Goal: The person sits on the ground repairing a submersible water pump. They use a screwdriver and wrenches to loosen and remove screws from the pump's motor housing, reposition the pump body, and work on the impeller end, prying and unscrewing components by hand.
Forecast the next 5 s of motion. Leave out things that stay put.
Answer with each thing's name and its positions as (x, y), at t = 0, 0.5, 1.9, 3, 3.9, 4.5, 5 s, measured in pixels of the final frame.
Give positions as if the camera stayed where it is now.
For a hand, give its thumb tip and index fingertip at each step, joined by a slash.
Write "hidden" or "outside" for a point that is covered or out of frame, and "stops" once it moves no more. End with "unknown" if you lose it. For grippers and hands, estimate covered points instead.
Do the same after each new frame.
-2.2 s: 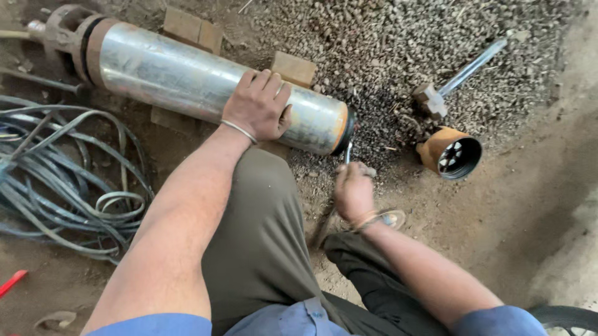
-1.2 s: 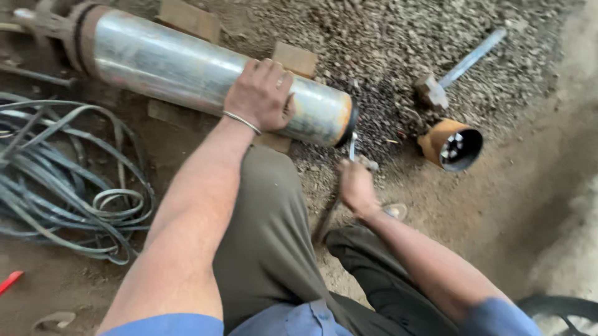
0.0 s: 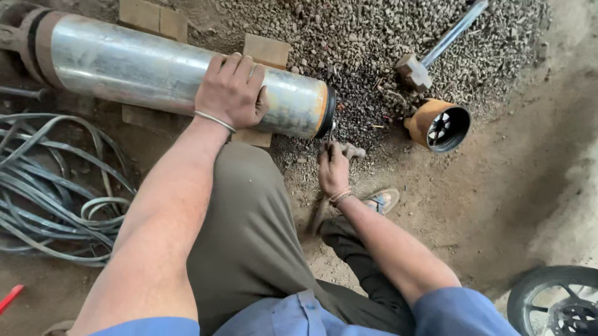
small silver wrench: (331, 142) (331, 141) (359, 133) (347, 149) (335, 148) (343, 145) (325, 142)
right hand: (319, 138)/(319, 138) (322, 140)/(326, 133) (351, 132)/(349, 148) (346, 144)/(345, 153) (333, 149)/(334, 152) (345, 149)/(343, 163) (315, 137)/(317, 138)

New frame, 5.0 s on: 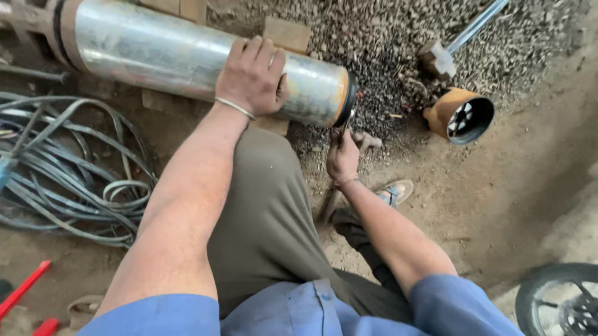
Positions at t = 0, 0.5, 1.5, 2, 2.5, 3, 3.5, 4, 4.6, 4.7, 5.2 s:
small silver wrench: (344, 129) (353, 139) (380, 120) (375, 127) (367, 127) (350, 125) (355, 132) (363, 133) (351, 125) (345, 130) (368, 124)
right hand: (334, 124)/(336, 125) (355, 122)/(346, 125) (367, 113)/(366, 131) (361, 118)/(366, 135) (359, 130)/(367, 139) (340, 129)/(340, 136) (351, 132)/(350, 146) (367, 130)/(362, 154) (347, 116)/(334, 127) (350, 118)/(336, 129) (368, 128)/(357, 140)

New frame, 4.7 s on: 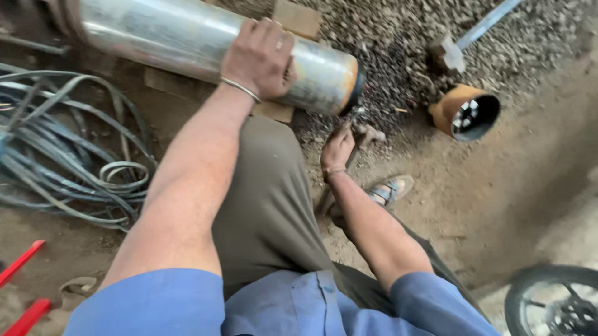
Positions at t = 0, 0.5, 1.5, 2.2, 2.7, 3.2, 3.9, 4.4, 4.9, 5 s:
small silver wrench: (350, 121) (374, 116) (351, 120) (351, 116) (353, 121) (354, 116) (357, 115) (380, 118) (383, 114) (385, 111)
right hand: (356, 109)/(341, 121) (374, 120)/(362, 132) (344, 117)/(340, 122) (347, 111)/(337, 133) (356, 116)/(344, 140) (352, 105)/(340, 124) (371, 101)/(347, 116) (379, 115)/(364, 118) (381, 113)/(384, 133) (383, 111)/(390, 131)

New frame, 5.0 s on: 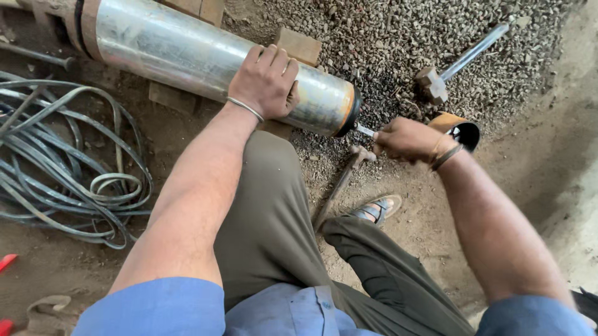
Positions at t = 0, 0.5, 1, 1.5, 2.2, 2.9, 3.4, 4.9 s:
small silver wrench: (377, 135) (378, 127) (377, 122) (375, 124) (349, 149) (348, 138) (343, 140) (360, 153)
right hand: (375, 135)/(381, 154) (375, 129)/(379, 145) (376, 121)/(379, 138) (373, 127)/(379, 139) (346, 154)/(344, 161) (339, 137)/(339, 138) (362, 132)/(341, 146) (359, 150)/(350, 156)

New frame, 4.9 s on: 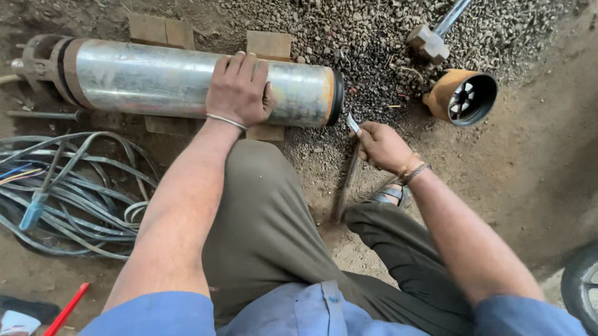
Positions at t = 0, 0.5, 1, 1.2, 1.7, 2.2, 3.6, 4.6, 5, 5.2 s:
small silver wrench: (360, 133) (368, 111) (365, 118) (353, 128) (341, 127) (352, 129) (341, 138) (359, 125) (358, 127) (362, 117)
right hand: (357, 130)/(350, 138) (366, 109)/(376, 124) (357, 118)/(367, 131) (354, 128)/(361, 141) (333, 121)/(330, 122) (352, 127)/(348, 151) (338, 131)/(336, 134) (345, 133)/(341, 137) (355, 131)/(348, 141) (361, 115)/(356, 133)

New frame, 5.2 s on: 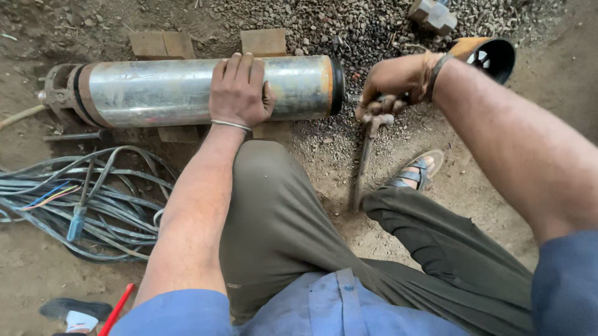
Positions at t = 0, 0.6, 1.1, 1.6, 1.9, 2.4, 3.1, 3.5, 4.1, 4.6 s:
small silver wrench: (367, 101) (368, 105) (362, 116) (349, 123) (346, 123) (345, 111) (351, 106) (364, 110) (368, 81) (349, 75)
left hand: (267, 84)/(258, 60) (270, 83)/(260, 59) (269, 86)/(260, 59) (266, 85)/(260, 62) (264, 87)/(258, 64) (265, 86)/(258, 62) (297, 115)/(307, 54) (298, 109)/(308, 59) (293, 101)/(303, 58) (298, 121)/(301, 63)
right hand: (366, 100)/(363, 118) (364, 105)/(362, 121) (363, 118)/(358, 131) (347, 127)/(349, 138) (336, 123)/(345, 118) (326, 105)/(338, 92) (343, 107)/(341, 108) (362, 122)/(364, 119) outside/(386, 10) (339, 2)/(343, 10)

